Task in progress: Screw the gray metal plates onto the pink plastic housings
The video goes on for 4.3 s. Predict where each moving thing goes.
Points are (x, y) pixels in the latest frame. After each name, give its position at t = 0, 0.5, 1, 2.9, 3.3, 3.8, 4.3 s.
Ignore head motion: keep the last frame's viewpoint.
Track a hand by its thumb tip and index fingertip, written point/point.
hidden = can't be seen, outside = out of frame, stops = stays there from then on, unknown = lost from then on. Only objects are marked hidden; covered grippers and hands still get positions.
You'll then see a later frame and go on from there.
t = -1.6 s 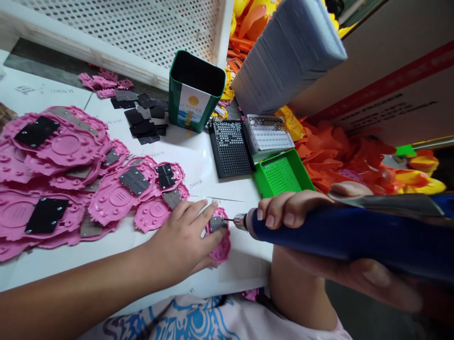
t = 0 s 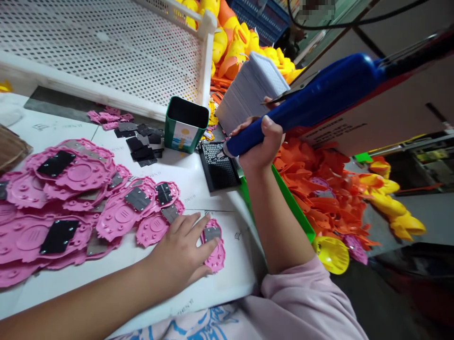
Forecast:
blue electric screwdriver: (305, 106) (301, 107) (316, 105) hidden (304, 244) (309, 217) (301, 217)
left hand: (212, 268)/(215, 239) (212, 269)/(215, 240) (215, 267)/(216, 240) (216, 245)/(212, 233) (208, 239)/(211, 245) (216, 266)/(213, 238) (215, 258)/(212, 239)
right hand: (265, 118)/(259, 121) (265, 119)/(257, 123) (280, 114)/(268, 118) unknown

